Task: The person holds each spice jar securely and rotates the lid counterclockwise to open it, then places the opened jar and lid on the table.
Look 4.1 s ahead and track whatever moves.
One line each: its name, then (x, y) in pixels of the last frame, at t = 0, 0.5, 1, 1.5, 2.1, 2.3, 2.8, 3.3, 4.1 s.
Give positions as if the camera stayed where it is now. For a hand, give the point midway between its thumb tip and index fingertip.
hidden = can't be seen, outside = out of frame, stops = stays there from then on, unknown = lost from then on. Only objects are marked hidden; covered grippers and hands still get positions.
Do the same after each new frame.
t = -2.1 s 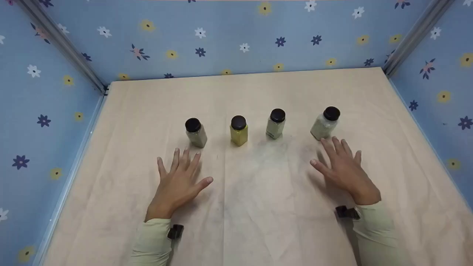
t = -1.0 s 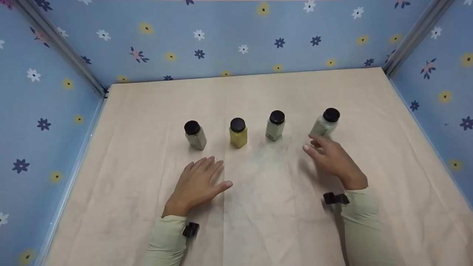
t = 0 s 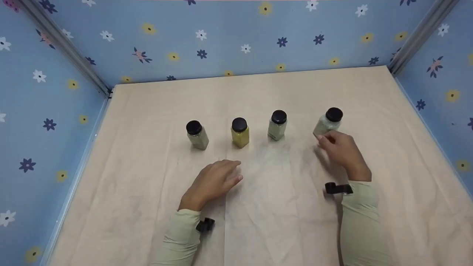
left hand: (236, 166) (246, 167) (256, 164) (270, 159) (283, 155) (286, 153) (295, 143) (300, 139) (302, 126)
right hand: (314, 136) (324, 134) (329, 130) (331, 125) stops

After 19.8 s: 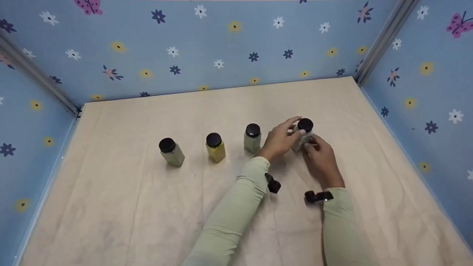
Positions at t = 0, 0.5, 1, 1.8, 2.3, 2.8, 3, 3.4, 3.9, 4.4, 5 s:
black round jar lid: (305, 125) (305, 125) (305, 123) (300, 122) (292, 129) (290, 137) (289, 139) (288, 147) (286, 154) (284, 159) (284, 162)
left hand: (298, 120) (299, 121) (301, 119) (294, 117) (288, 126) (285, 134) (285, 137) (285, 145) (281, 152) (279, 158) (284, 161)

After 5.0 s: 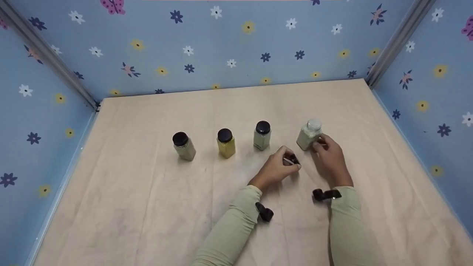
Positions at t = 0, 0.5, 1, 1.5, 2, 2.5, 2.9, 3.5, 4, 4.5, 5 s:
black round jar lid: (293, 160) (297, 160) (303, 162) (309, 166) (312, 169) (313, 170) (314, 169) (314, 170) (313, 171) (314, 171) hidden
left hand: (292, 158) (298, 158) (303, 159) (305, 164) (308, 167) (308, 169) (308, 168) (310, 169) (307, 163) (299, 156) (281, 149)
right hand: (310, 134) (311, 134) (310, 134) (310, 134) (310, 134) (310, 134) (310, 134) (311, 134) (314, 138) (314, 139) (299, 141)

